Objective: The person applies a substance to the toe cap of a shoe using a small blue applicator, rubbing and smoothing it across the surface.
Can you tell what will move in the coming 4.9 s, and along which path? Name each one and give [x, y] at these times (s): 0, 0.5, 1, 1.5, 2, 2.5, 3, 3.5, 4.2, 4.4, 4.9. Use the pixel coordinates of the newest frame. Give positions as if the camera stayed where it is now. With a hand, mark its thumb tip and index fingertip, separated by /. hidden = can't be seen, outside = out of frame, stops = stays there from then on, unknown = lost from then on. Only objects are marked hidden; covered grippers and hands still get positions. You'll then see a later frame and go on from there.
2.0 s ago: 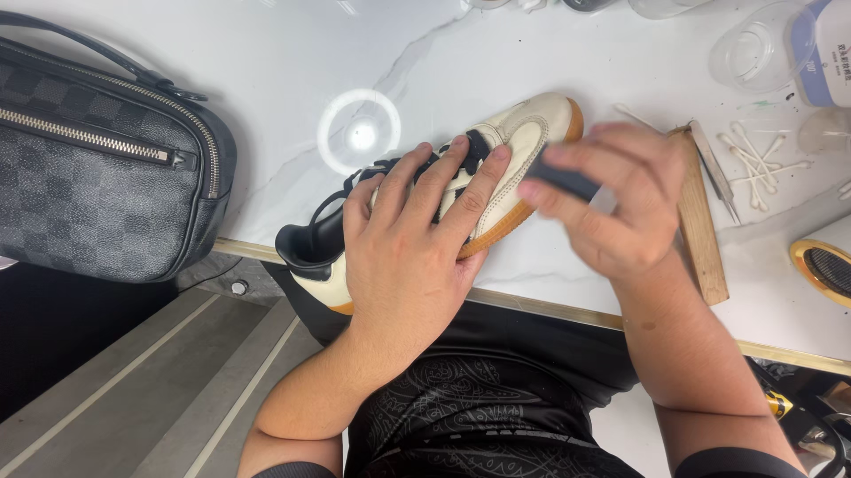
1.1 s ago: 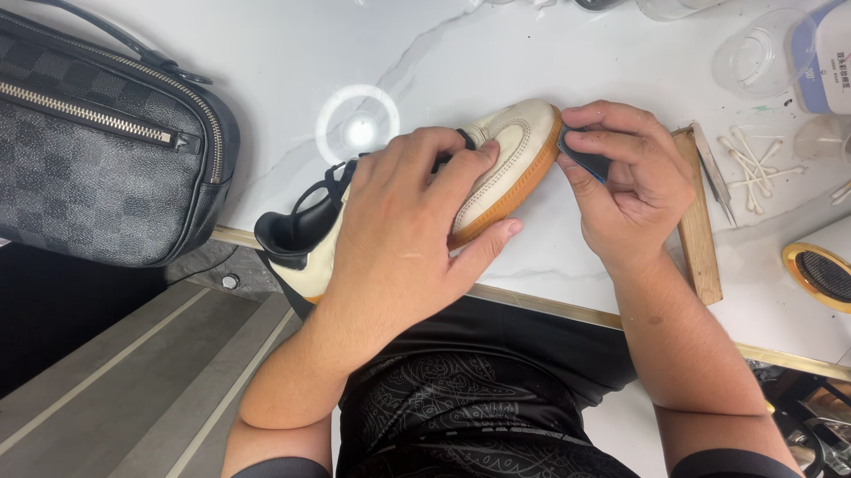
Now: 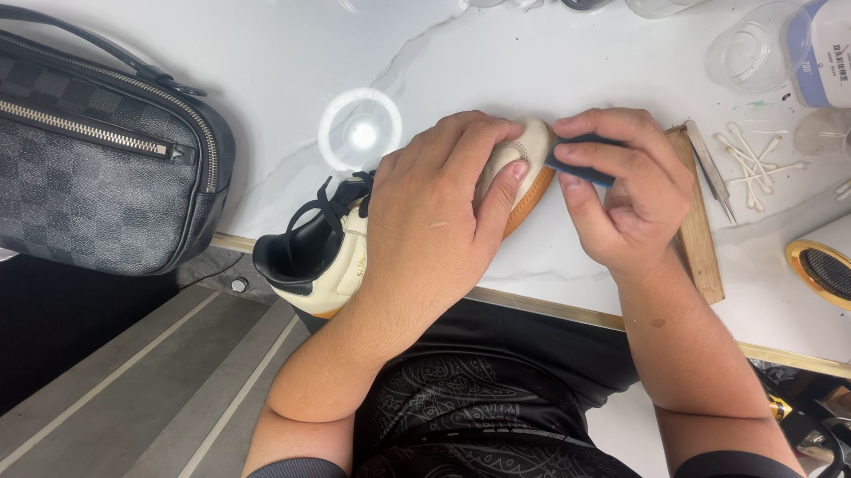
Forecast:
small dark grey and blue applicator pad: [585, 158] [593, 156] [581, 161] [571, 190] [571, 188] [573, 189] [594, 172] [603, 142] [603, 126] [594, 145] [578, 176]
left hand: [524, 164]/[510, 131] [524, 162]/[516, 147] [524, 164]/[520, 154] [522, 165]/[514, 157] [520, 166]/[514, 155] [522, 167]/[516, 156] [520, 168]/[516, 154] [548, 151]/[503, 154] [522, 120]/[504, 134] [507, 116]/[503, 130] [491, 121]/[494, 129]
right hand: [555, 163]/[563, 149] [560, 170]/[554, 157] [553, 176]/[539, 167] [545, 189]/[524, 191] [538, 190]/[521, 188] [538, 186]/[522, 188] [571, 171]/[557, 175] [608, 151]/[644, 114] [593, 162]/[619, 115] [583, 164]/[593, 147] [553, 168]/[548, 170]

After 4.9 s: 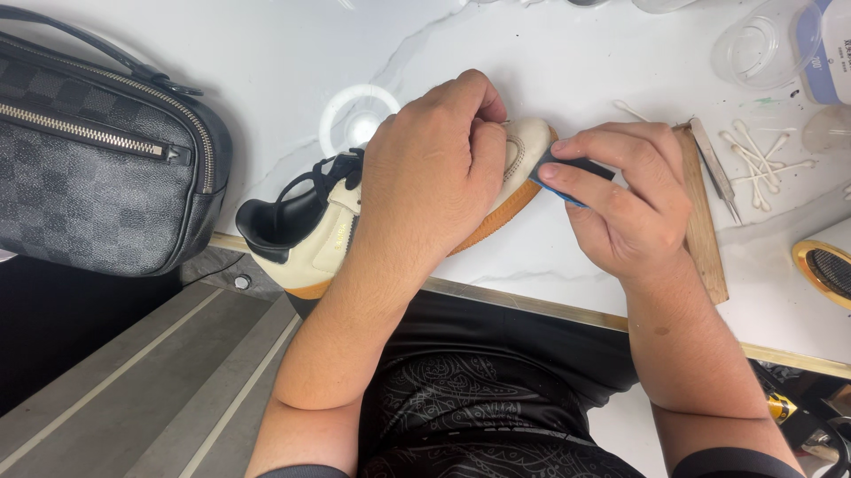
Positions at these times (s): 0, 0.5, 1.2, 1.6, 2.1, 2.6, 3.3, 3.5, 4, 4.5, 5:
small dark grey and blue applicator pad: [573, 175] [580, 172] [570, 185] [582, 166] [559, 182] [578, 148] [599, 139] [608, 134] [641, 132] [595, 152] [570, 173]
left hand: [485, 121]/[488, 129] [484, 122]/[482, 128] [479, 127]/[478, 132] [482, 126]/[480, 131] [482, 128]/[478, 131] [479, 125]/[479, 133] [479, 115]/[477, 117] [504, 127]/[510, 130] [539, 225]/[511, 156] [533, 207]/[505, 146] [536, 212]/[516, 165]
right hand: [548, 167]/[542, 169] [544, 173]/[542, 157] [535, 198]/[532, 189] [549, 170]/[546, 156] [531, 198]/[524, 186] [549, 159]/[541, 146] [580, 156]/[575, 143] [606, 143]/[598, 127] [674, 137]/[654, 123] [587, 172]/[585, 143] [553, 205]/[554, 176]

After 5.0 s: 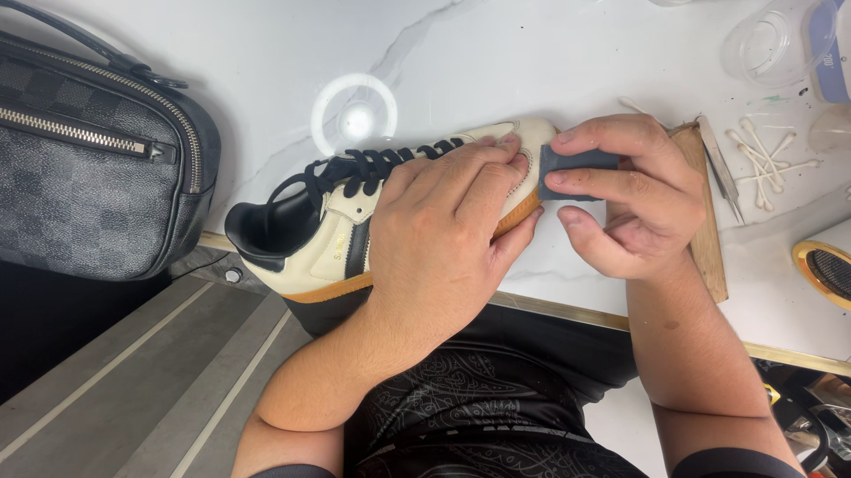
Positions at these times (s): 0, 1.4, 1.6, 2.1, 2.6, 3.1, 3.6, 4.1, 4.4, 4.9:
small dark grey and blue applicator pad: [577, 174] [546, 176] [545, 176] [553, 165] [573, 154] [571, 156] [572, 179] [557, 187] stops
left hand: [540, 214]/[520, 166] [537, 208]/[516, 169] [543, 207]/[518, 171] [535, 211]/[512, 170] [537, 211]/[514, 168] [533, 213]/[512, 168] [535, 206]/[509, 161] stops
right hand: [558, 206]/[560, 176] [544, 180]/[539, 174] [532, 182]/[536, 173] [541, 172]/[545, 166] [550, 157]/[553, 151] [551, 166]/[552, 159] [526, 195]/[545, 177] [512, 202]/[525, 185] [515, 202]/[527, 181] [510, 209]/[522, 186]

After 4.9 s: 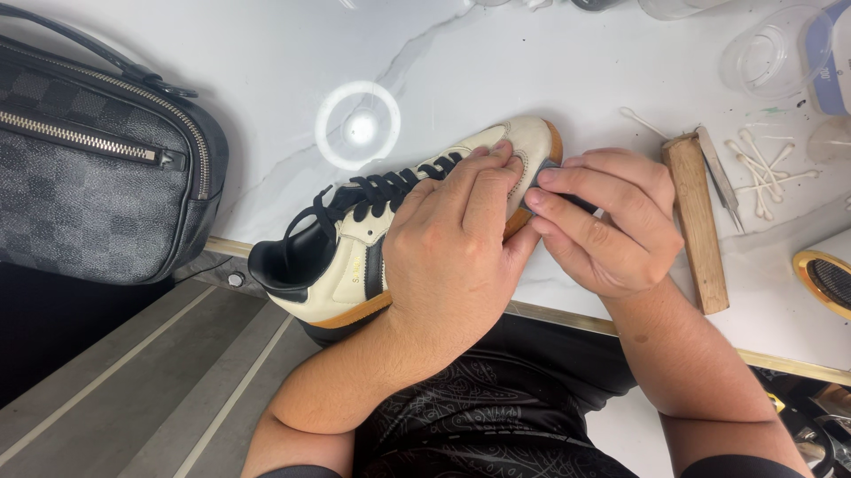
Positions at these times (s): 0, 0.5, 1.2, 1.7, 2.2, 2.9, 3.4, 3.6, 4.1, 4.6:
cream sneaker with black stripes and gum sole: [407, 228] [405, 228] [401, 227] [400, 223] [400, 227] [408, 226] [417, 230] [418, 232] [423, 239] [433, 244]
small dark grey and blue applicator pad: [561, 194] [568, 186] [586, 195] [581, 193] [576, 196] [514, 262] [604, 203] [619, 153] [574, 136] [583, 131]
left hand: [535, 215]/[512, 168] [538, 216]/[511, 169] [539, 186]/[529, 124] [523, 112]/[501, 121] [528, 167]/[490, 148] [435, 199]/[458, 174] [483, 243]/[493, 175] [520, 259]/[464, 144] [520, 255]/[460, 153] [512, 258]/[457, 155]
right hand: [517, 214]/[529, 191] [517, 203]/[529, 183] [632, 152]/[597, 172] [618, 157]/[589, 179] [609, 154]/[578, 176] [508, 261]/[528, 256] [612, 205]/[605, 212] [673, 143]/[647, 146] [559, 152]/[569, 129] [570, 142]/[580, 115]

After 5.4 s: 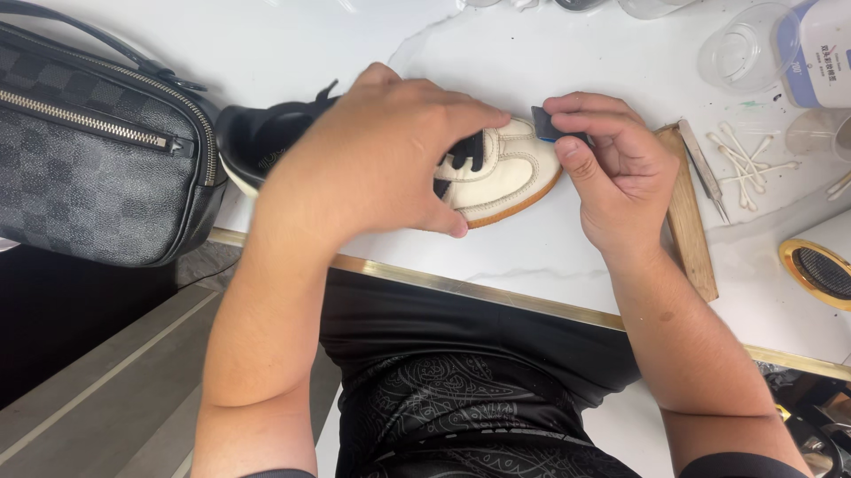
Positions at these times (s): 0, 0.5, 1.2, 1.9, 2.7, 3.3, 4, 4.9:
cream sneaker with black stripes and gum sole: [392, 165] [401, 172] [356, 103] [365, 95] stops
small dark grey and blue applicator pad: [553, 126] [555, 122] [573, 143] [540, 156] [537, 160] [530, 163] [542, 125] [566, 140]
left hand: [458, 236]/[512, 117] [497, 234]/[502, 119] [436, 201]/[480, 132] [480, 188]/[492, 119] [484, 192]/[489, 108] [482, 193]/[489, 110] [480, 195]/[489, 109] [480, 194]/[519, 107]
right hand: [561, 143]/[561, 129] [554, 138]/[556, 119] [593, 163]/[590, 144] [519, 178]/[523, 159] [521, 170]/[524, 156] [513, 178]/[515, 165] [528, 162]/[526, 152] [598, 131]/[598, 130]

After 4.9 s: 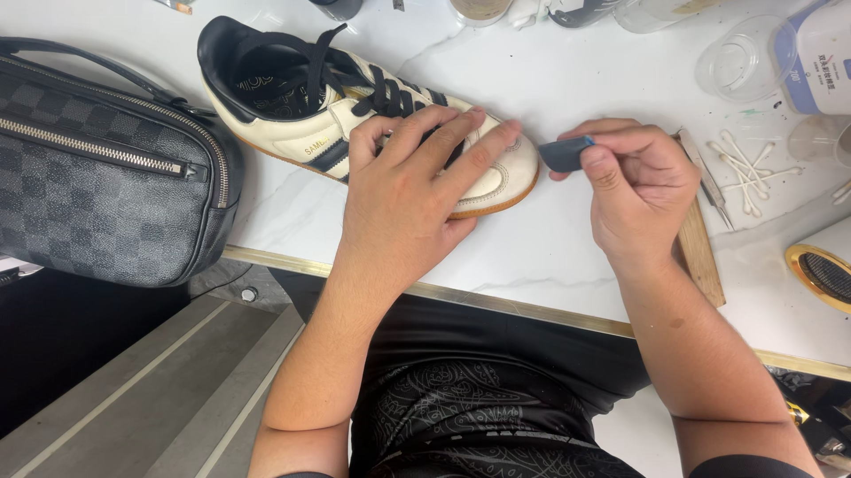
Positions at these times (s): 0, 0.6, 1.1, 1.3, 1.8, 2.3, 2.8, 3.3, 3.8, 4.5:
cream sneaker with black stripes and gum sole: [367, 125] [372, 124] [372, 126] [373, 126] [373, 125] [301, 192] [388, 109] stops
small dark grey and blue applicator pad: [565, 154] [565, 159] [566, 139] [570, 149] [570, 154] [468, 142] [596, 93] [629, 84] [602, 80] [575, 126]
left hand: [483, 209]/[517, 127] [476, 187]/[565, 170] [497, 192]/[555, 144] [487, 199]/[554, 172] [495, 196]/[556, 165] [405, 228]/[447, 159] [567, 281]/[627, 240] [585, 275]/[632, 222] [577, 301]/[610, 240] [555, 372]/[574, 317]
right hand: [596, 145]/[596, 143] [592, 155]/[601, 164] [609, 132]/[597, 145] [609, 131]/[599, 149] [590, 157]/[592, 152] [492, 148]/[498, 140] [601, 95]/[602, 81] [635, 77]/[634, 70] [600, 103]/[618, 101] [564, 156]/[577, 129]

